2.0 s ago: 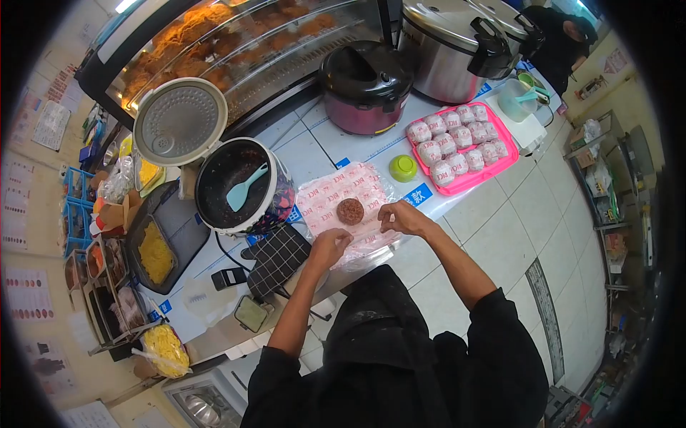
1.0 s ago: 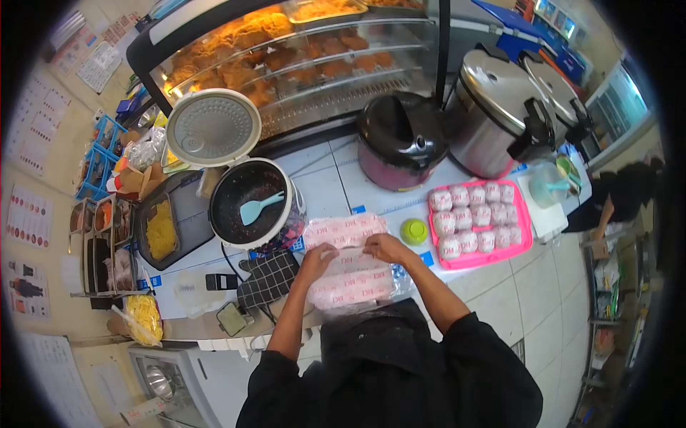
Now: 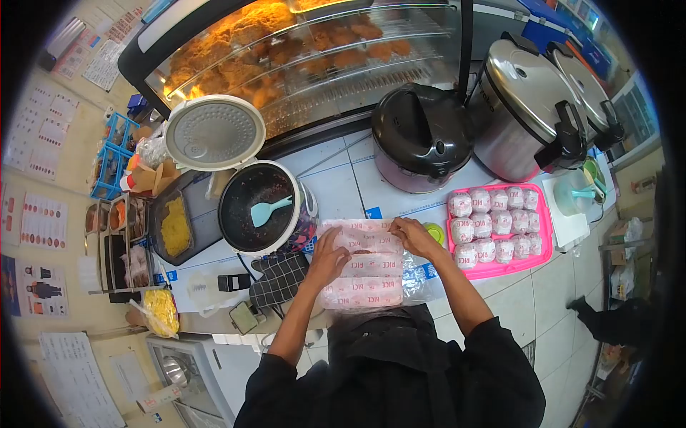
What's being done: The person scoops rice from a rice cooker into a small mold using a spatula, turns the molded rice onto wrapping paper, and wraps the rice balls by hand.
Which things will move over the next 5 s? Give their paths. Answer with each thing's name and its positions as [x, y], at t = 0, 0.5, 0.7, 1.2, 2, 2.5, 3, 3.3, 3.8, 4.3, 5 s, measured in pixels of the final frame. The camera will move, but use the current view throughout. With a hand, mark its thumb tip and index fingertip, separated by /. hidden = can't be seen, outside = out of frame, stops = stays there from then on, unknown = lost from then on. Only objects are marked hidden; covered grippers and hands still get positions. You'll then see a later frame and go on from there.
left hand: [349, 259]/[347, 256] [355, 258]/[353, 255] [355, 257]/[353, 254] [366, 259]/[367, 253] [367, 258]/[367, 253] [369, 258]/[369, 253] [360, 257]/[360, 252] [350, 252]/[347, 249] [354, 251]/[352, 245] [337, 251]/[328, 240] [334, 253]/[333, 250]
right hand: [394, 233]/[394, 230] [388, 241]/[394, 229] [387, 240]/[391, 229] [396, 244]/[394, 242] [388, 245]/[399, 237] [396, 236]/[404, 232] [382, 248]/[379, 240] [388, 243]/[385, 233] [379, 258]/[372, 250] [379, 271]/[369, 264] [388, 267]/[393, 262]

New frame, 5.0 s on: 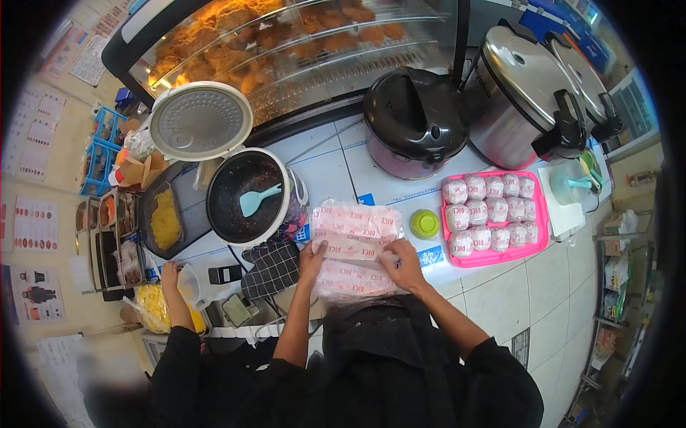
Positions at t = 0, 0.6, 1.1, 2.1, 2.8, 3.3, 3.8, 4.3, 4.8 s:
left hand: [326, 242]/[325, 239] [326, 243]/[325, 238] [323, 245]/[319, 238] [324, 249]/[324, 250] [324, 249]/[316, 257] [324, 254]/[321, 252] [327, 249]/[326, 245] stops
right hand: [382, 256]/[387, 251] [385, 254]/[399, 253] [387, 254]/[404, 248] [392, 244]/[407, 241] [385, 247]/[400, 236] [386, 245]/[400, 234] [385, 246]/[398, 237] [394, 242]/[397, 247] [392, 250]/[395, 253]

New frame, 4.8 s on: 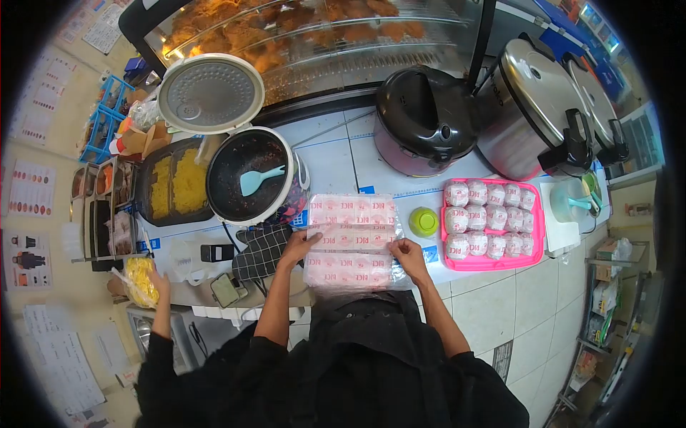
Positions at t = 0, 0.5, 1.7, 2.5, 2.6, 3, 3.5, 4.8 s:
left hand: [321, 235]/[322, 232] [321, 235]/[322, 232] [320, 239]/[315, 234] [337, 256]/[337, 243] [338, 256]/[336, 243] [332, 251]/[336, 241] [337, 238]/[330, 229] [345, 245]/[342, 230]
right hand: [388, 244]/[391, 248] [384, 235]/[382, 240] [380, 244]/[388, 246] [373, 257]/[368, 245] [371, 257]/[368, 246] [373, 252]/[367, 245] [367, 244]/[370, 237] [366, 245]/[366, 224]

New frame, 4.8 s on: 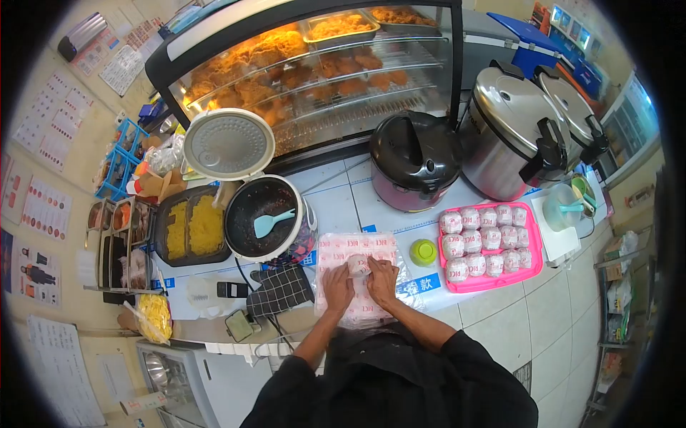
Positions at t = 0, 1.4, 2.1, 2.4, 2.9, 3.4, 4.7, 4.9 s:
brown rice ball with pink-printed wrapping paper: [359, 266] [510, 292] [521, 262] [523, 256] [549, 266] [538, 282] [528, 292] [530, 293]
left hand: [352, 278]/[348, 264] [507, 304]/[505, 282] [525, 263]/[516, 256] [533, 258]/[517, 249] [541, 246]/[547, 252] [537, 280]/[525, 277] [535, 288]/[530, 286] [535, 290]/[531, 285]
right hand: [371, 277]/[369, 258] [514, 274]/[500, 283] [530, 260]/[521, 256] [534, 267]/[530, 249] [556, 275]/[554, 245] [543, 276]/[536, 267] [524, 305]/[530, 276] [529, 307]/[533, 277]

